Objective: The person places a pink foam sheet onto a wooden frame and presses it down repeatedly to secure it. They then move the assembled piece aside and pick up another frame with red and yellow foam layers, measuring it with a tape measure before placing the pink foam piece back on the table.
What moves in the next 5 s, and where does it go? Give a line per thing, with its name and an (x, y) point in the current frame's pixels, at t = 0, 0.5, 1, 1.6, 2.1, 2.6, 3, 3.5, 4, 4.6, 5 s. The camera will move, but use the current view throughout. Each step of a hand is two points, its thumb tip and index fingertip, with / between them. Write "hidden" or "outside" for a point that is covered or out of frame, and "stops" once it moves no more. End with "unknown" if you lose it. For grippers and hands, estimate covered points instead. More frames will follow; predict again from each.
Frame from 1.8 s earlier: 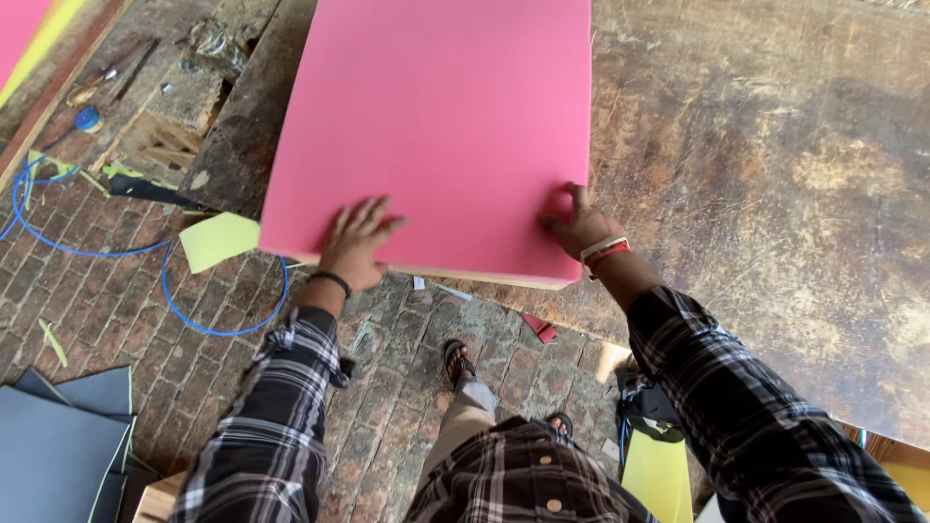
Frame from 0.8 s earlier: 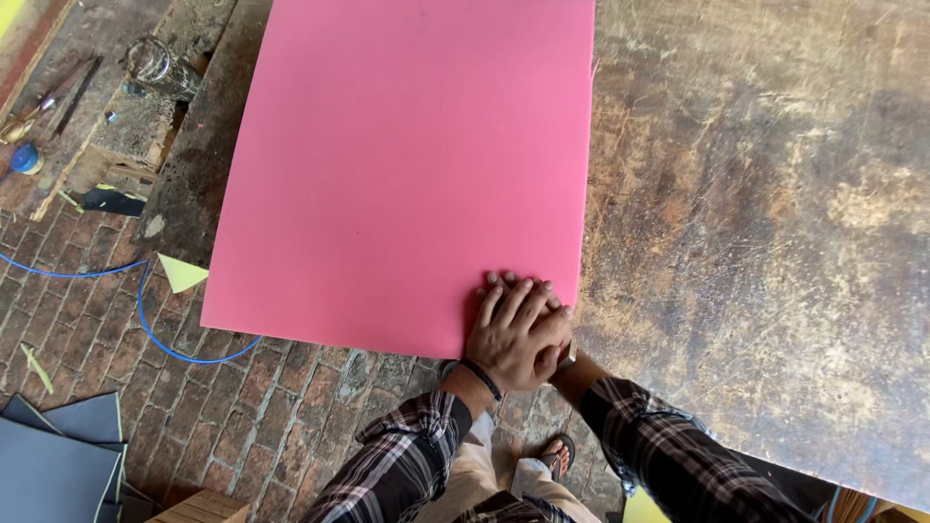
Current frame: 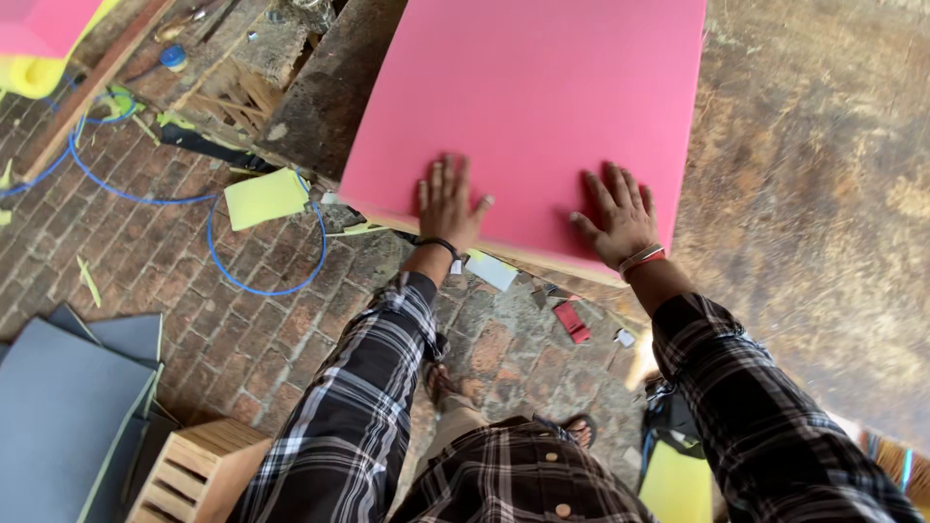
left hand: (497, 192)/(467, 145) (444, 209)/(436, 158) (440, 227)/(437, 190) (438, 209)/(434, 167) (462, 206)/(432, 157) (535, 135)/(527, 86) (578, 55)/(567, 12) (595, 44)/(584, 3) (590, 130)/(581, 81) (554, 205)/(543, 159) (470, 191)/(442, 146)
right hand: (565, 217)/(585, 169) (443, 193)/(456, 156) (434, 212)/(447, 175) (459, 211)/(478, 169) (578, 208)/(623, 170) (583, 108)/(608, 71) (640, 66)/(675, 43) (710, 100)/(710, 108) (729, 99)/(722, 99) (686, 142)/(682, 135) (598, 191)/(642, 149)

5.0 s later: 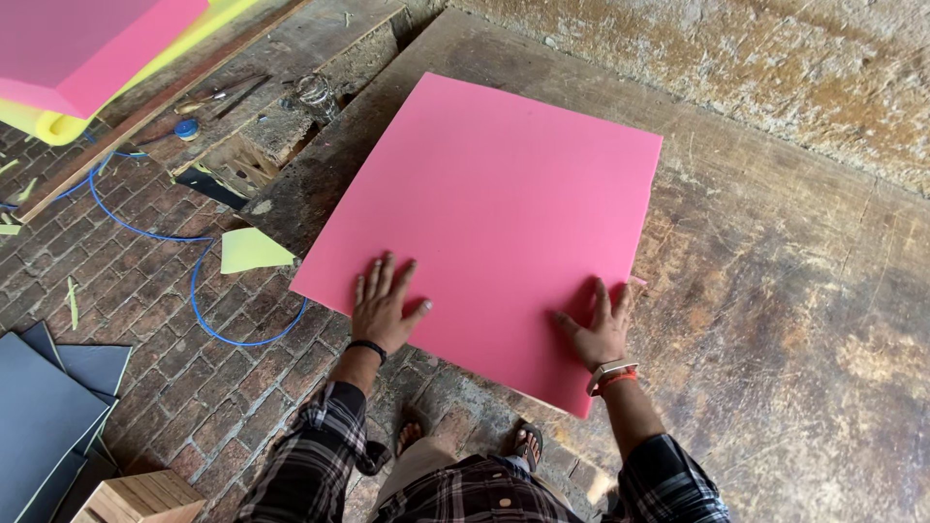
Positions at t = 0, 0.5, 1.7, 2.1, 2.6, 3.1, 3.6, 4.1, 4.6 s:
left hand: (432, 299)/(412, 253) (389, 285)/(381, 244) (397, 304)/(398, 262) (401, 309)/(398, 267) (382, 278)/(390, 246) (520, 383)/(529, 332) (541, 291)/(541, 246) (608, 191)/(615, 164) (615, 193)/(618, 160)
right hand: (556, 315)/(603, 280) (534, 342)/(592, 326) (345, 287)/(372, 246) (338, 288)/(361, 251) (476, 322)/(519, 292) (545, 355)/(603, 335) (548, 301)/(582, 268) (612, 196)/(638, 173) (624, 187)/(649, 166)

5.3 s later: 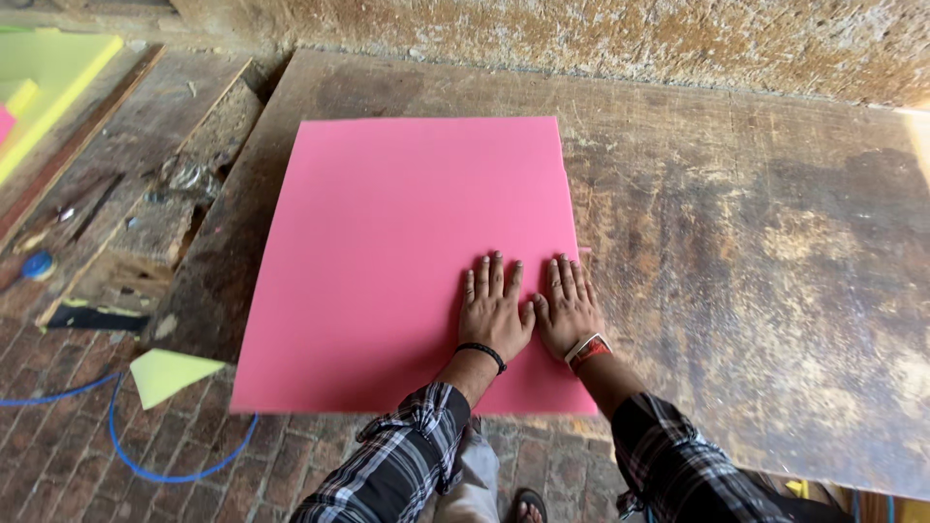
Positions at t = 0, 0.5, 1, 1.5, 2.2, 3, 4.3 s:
left hand: (528, 305)/(514, 261) (507, 383)/(491, 330) (376, 353)/(358, 304) (388, 287)/(383, 246) (399, 217)/(397, 179) (369, 320)/(340, 279) (292, 325)/(250, 298)
right hand: (539, 295)/(558, 258) (550, 358)/(571, 317) (425, 370)/(457, 325) (405, 301)/(429, 260) (406, 217)/(434, 181) (388, 201)/(416, 164) (623, 340)/(640, 334)

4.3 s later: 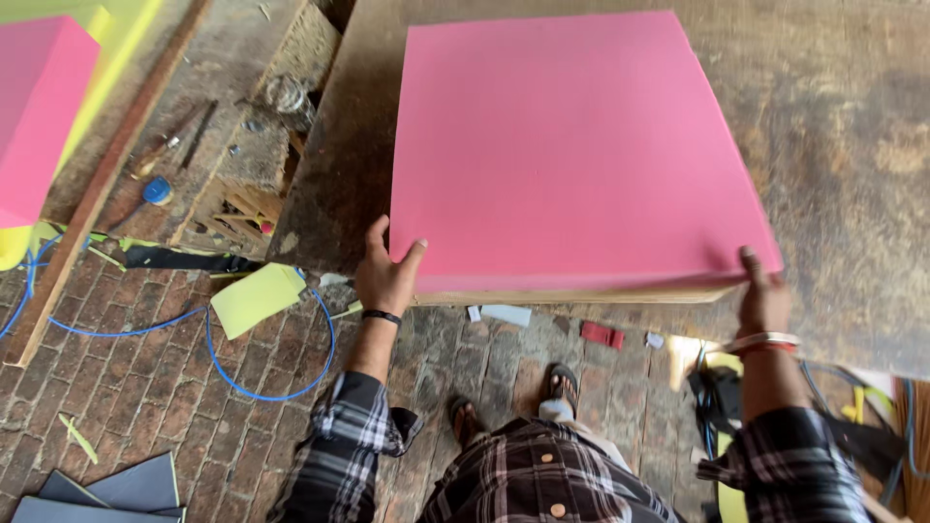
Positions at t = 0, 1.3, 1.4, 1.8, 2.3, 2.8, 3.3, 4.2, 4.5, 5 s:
pink foam block on wooden frame: (567, 153) outside outside (311, 16) outside outside outside outside outside outside
left hand: (421, 236)/(378, 211) outside outside (120, 164)/(108, 129) outside outside outside outside outside outside
right hand: (750, 246)/(757, 244) outside outside outside outside outside outside outside outside outside

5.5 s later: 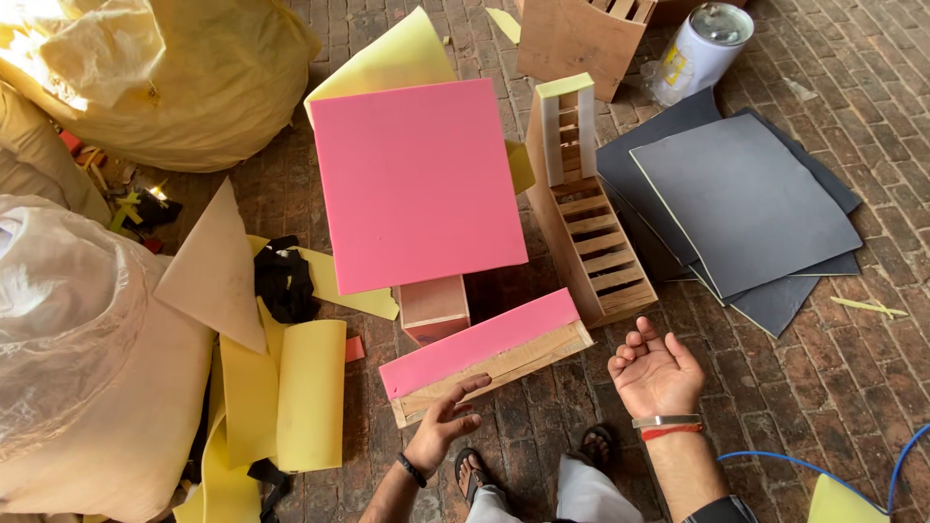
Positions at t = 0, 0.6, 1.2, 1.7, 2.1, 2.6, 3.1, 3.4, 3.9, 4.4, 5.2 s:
thin yellow foam strip: hidden hidden hidden outside outside outside outside outside outside outside (643, 25)
left hand: (480, 416)/(485, 377) (659, 299)/(657, 269) (661, 205)/(657, 190) (767, 73)/(755, 66) (778, 0)/outside outside outside outside outside (615, 23)/(601, 23) (615, 29)/(598, 37)
right hand: (670, 334)/(642, 325) (837, 294)/(813, 287) (917, 214)/(891, 211) (915, 106)/(895, 105) outside outside outside outside outside (638, 16)/(636, 21) (635, 27)/(640, 17)

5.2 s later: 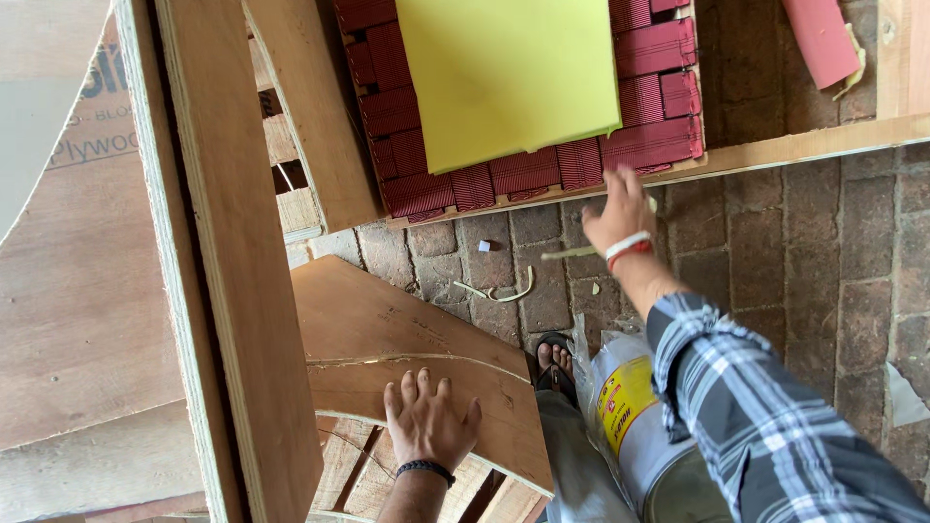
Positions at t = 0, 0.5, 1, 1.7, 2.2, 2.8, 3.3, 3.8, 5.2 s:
red webbed frame with yellow foam pad: (511, 73) (511, 73) (511, 73) (608, 191) (758, 406) outside outside outside outside
left hand: (473, 402)/(440, 380) (469, 400)/(442, 383) (463, 403)/(442, 384) (487, 317)/(476, 317) (494, 367)/(502, 375) outside outside outside outside
right hand: (585, 215)/(611, 175) (622, 189)/(629, 123) (622, 189)/(625, 141) (687, 362)/(692, 304) outside outside outside outside outside

